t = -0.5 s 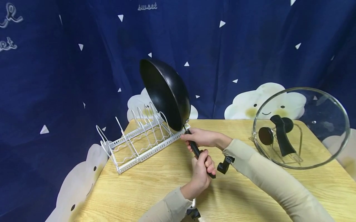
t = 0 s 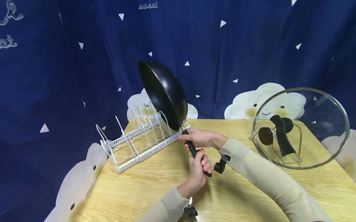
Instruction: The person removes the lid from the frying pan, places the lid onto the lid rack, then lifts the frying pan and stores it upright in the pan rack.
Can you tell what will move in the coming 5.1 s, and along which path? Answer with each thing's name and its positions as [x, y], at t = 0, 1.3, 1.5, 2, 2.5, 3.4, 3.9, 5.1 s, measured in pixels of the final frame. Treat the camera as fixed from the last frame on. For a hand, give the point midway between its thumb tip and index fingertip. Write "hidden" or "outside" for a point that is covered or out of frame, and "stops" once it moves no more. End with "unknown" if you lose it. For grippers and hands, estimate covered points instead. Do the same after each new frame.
black frying pan: [166, 99] [164, 109] [164, 110] [163, 109] [163, 109] [163, 109] [161, 108] [161, 108]
left hand: [205, 156] [199, 154] [199, 153] [199, 153] [198, 152] [200, 153] [198, 148] [198, 149]

